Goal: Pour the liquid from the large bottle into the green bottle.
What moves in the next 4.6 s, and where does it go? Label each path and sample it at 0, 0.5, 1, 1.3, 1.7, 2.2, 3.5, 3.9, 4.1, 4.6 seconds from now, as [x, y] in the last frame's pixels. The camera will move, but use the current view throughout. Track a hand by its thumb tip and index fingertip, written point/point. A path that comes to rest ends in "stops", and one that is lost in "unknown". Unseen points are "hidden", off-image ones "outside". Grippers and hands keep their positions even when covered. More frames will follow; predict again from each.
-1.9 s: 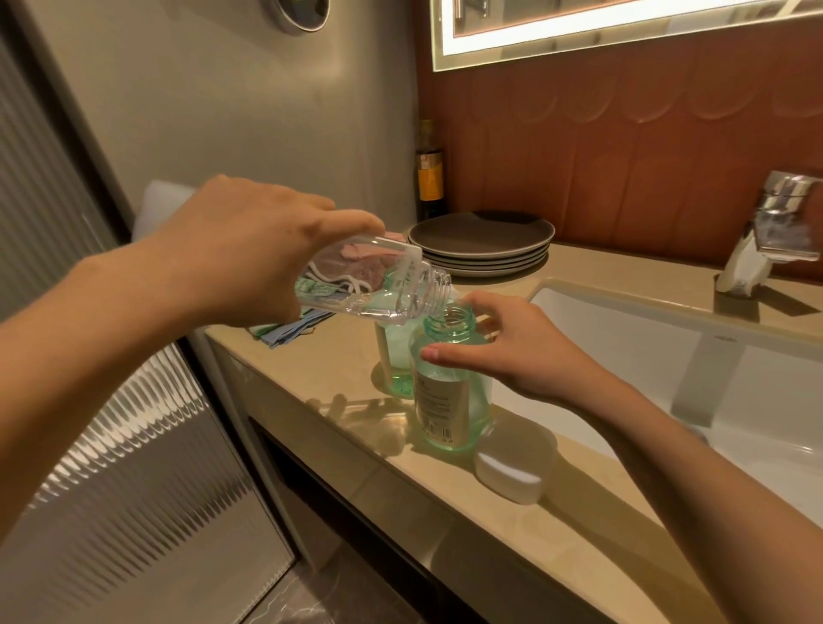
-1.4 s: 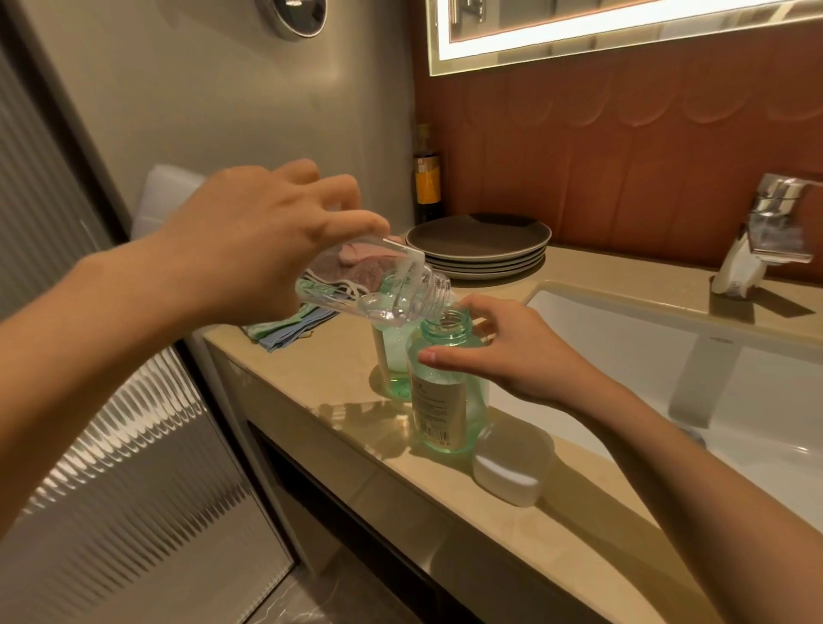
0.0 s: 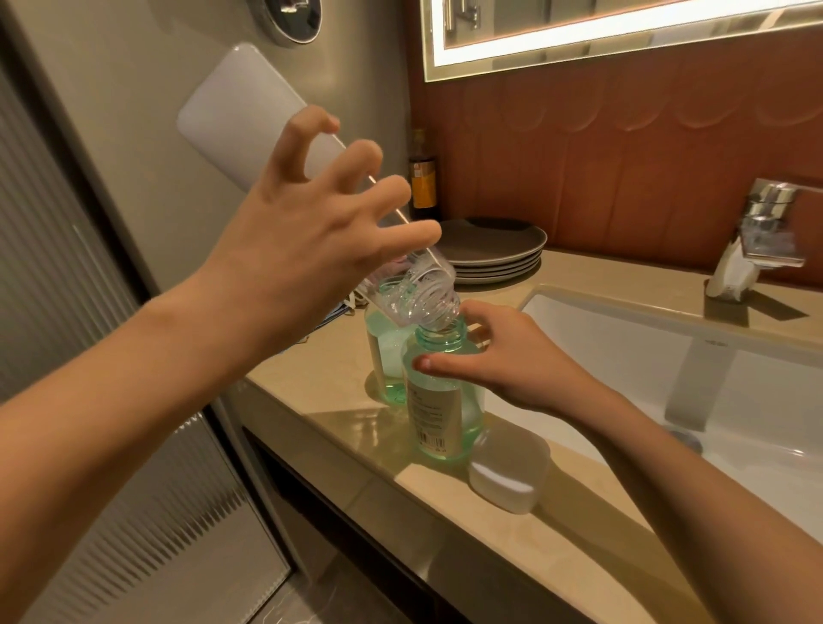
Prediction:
tall clear bottle with frosted base: [319, 190] [354, 169] [336, 188] [297, 244] [303, 371] [291, 435] [367, 616] outside outside outside
white bottle cap: [508, 470] [508, 470] [508, 470] [508, 470] [508, 470] [508, 470] [514, 466] [417, 560] [420, 551] [451, 540]
green labelled soap bottle: [442, 398] [443, 397] [443, 397] [444, 397] [441, 395] [414, 391] [401, 406] stops
left hand: [334, 224]/[409, 217] [390, 217]/[429, 220] [368, 213]/[416, 219] [295, 259]/[384, 226] [327, 403]/[332, 302] [358, 488]/[293, 385] outside/[390, 518] outside/[428, 611] outside/[430, 615] outside/[428, 564]
right hand: [412, 357]/[421, 325] [412, 358]/[422, 327] [411, 358]/[419, 326] [411, 358]/[424, 330] [414, 360]/[428, 328] [399, 354]/[420, 318] [500, 491]/[507, 406] [406, 589]/[388, 481] [423, 569]/[385, 482] [412, 565]/[440, 512]

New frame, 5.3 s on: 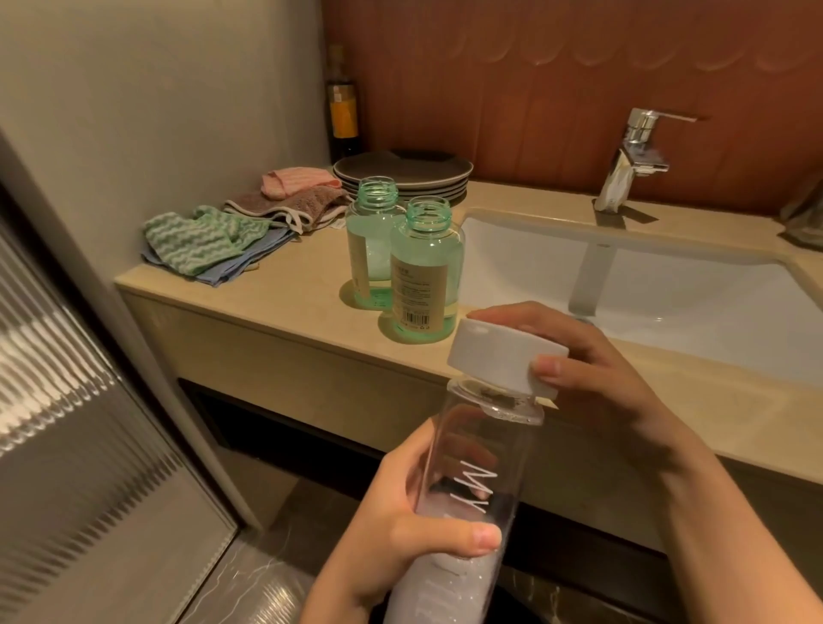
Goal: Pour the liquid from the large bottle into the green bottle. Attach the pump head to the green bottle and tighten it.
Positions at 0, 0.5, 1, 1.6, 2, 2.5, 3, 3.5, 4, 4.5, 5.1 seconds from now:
tall clear bottle with frosted base: [467, 502] [464, 513] [449, 486] [423, 477] [430, 490] [468, 541] [435, 552] [454, 548] [494, 473] [588, 257] [496, 177]
white bottle cap: [505, 356] [507, 359] [483, 360] [453, 365] [458, 368] [489, 416] [468, 397] [464, 425] [522, 333] [620, 124] [512, 96]
left hand: [500, 540]/[503, 440] [508, 534]/[493, 437] [508, 494]/[467, 398] [479, 488]/[422, 389] [483, 503]/[435, 400] [506, 571]/[494, 451] [469, 605]/[480, 455] [527, 555]/[479, 445] [562, 480]/[514, 373] [620, 320]/[516, 181] [479, 298]/[390, 252]
right hand: [533, 363]/[474, 323] [520, 357]/[476, 322] [466, 357]/[481, 339] [496, 345]/[481, 348] [494, 342]/[475, 302] [479, 409]/[444, 333] [534, 377]/[451, 314] [429, 399]/[422, 372] [516, 398]/[519, 265] [545, 243]/[559, 160] [461, 161]/[501, 122]

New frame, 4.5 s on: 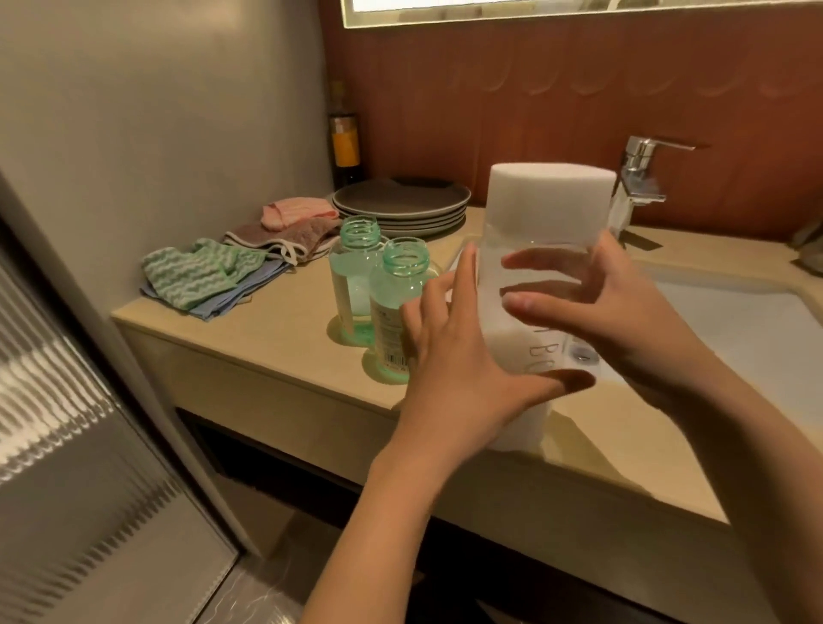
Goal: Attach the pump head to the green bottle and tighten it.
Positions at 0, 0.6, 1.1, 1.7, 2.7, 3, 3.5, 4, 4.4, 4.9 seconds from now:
tall clear bottle with frosted base: [527, 335] [471, 228] [413, 208] [405, 173] stops
white bottle cap: [549, 202] [484, 149] [411, 139] [406, 132] stops
green and white pump head: hidden hidden hidden hidden [399, 224] [412, 157] [415, 14] [407, 40] [385, 183] [391, 226]
left hand: [594, 376]/[486, 228] [460, 339]/[371, 291] [453, 330]/[367, 299] [449, 327]/[361, 300] [441, 328]/[353, 299] [441, 327]/[353, 298] [441, 323]/[344, 300] [447, 322]/[350, 308] [436, 328]/[354, 323] [427, 329]/[348, 307]
right hand: [507, 299]/[529, 208] [445, 199]/[488, 158] [388, 184]/[428, 148] [391, 239]/[387, 201] [414, 237]/[397, 208] [407, 132]/[406, 90] outside outside [363, 138]/[358, 112] [373, 206]/[364, 170]

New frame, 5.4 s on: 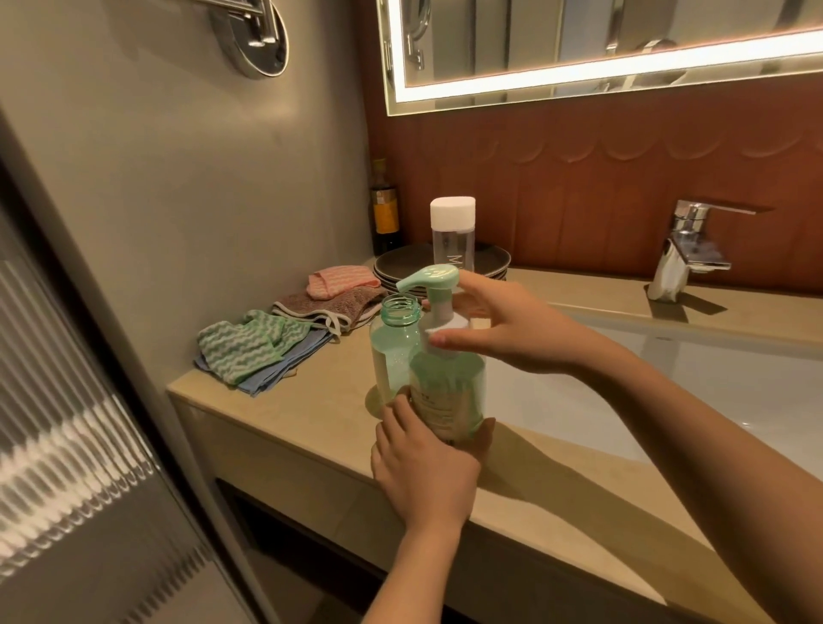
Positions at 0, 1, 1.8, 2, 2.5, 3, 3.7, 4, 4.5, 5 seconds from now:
left hand: [478, 414]/[395, 388] [479, 412]/[401, 383] [487, 409]/[398, 383] [486, 412]/[399, 387] [457, 434]/[390, 379] [451, 429]/[392, 390] [471, 415]/[393, 381] [475, 418]/[396, 384] [478, 418]/[395, 386] [467, 422]/[395, 388]
right hand: [425, 338]/[413, 274] [438, 330]/[412, 307] [432, 328]/[437, 303] [424, 331]/[443, 306] [424, 331]/[427, 316] [397, 335]/[449, 309] [417, 334]/[445, 313] [440, 316]/[433, 295] [419, 332]/[441, 306] [402, 343]/[443, 310]

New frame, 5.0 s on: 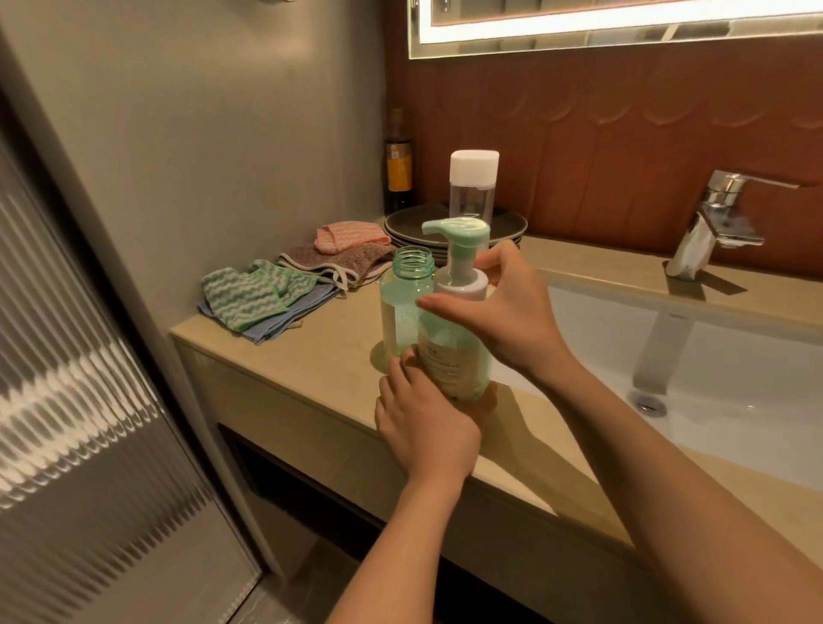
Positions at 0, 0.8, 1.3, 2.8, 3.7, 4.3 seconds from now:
green labelled soap bottle: [454, 344] [453, 344] [456, 344] [378, 348] [318, 313] [312, 312]
green labelled soap bottle: [403, 306] [403, 306] [403, 306] [403, 306] [399, 318] [397, 337]
green and white pump head: [462, 262] [460, 263] [460, 263] [374, 269] [306, 238] [301, 236]
left hand: [473, 383]/[403, 344] [480, 385]/[403, 344] [487, 383]/[408, 344] [419, 378]/[347, 358] [359, 347]/[281, 323] [444, 388]/[353, 309]
right hand: [416, 295]/[460, 264] [413, 287]/[451, 265] [442, 287]/[443, 264] [454, 237]/[441, 225] [377, 324]/[419, 264] [371, 354]/[414, 283]

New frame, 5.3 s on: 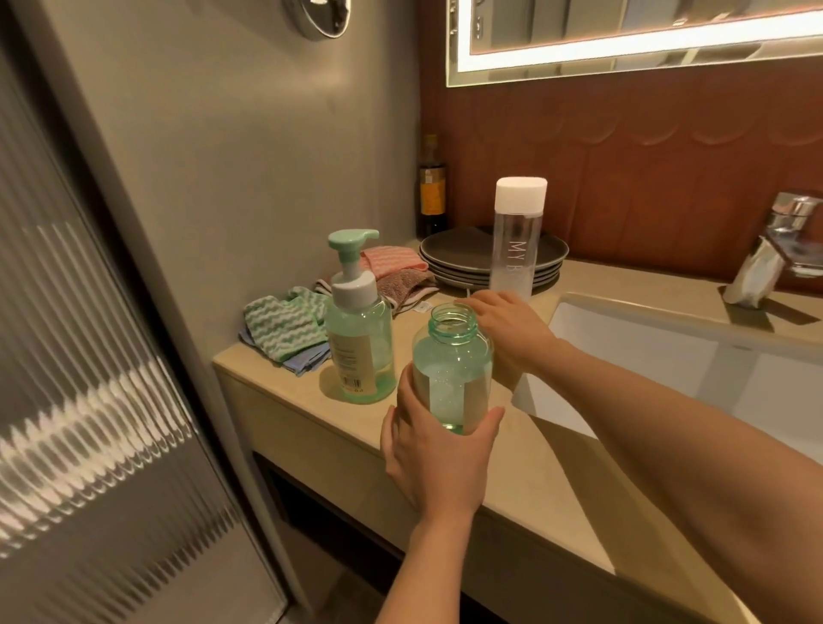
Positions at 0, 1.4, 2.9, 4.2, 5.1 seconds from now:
green and white pump head: hidden [488, 140] [450, 291] stops
left hand: [503, 404]/[403, 364] [502, 403]/[402, 366] [473, 408]/[398, 379] [479, 411]/[395, 367] [482, 411]/[395, 367]
right hand: [470, 342]/[444, 306] [467, 159]/[463, 143] [415, 337]/[446, 295] [452, 290]/[457, 273] [426, 321]/[434, 268]

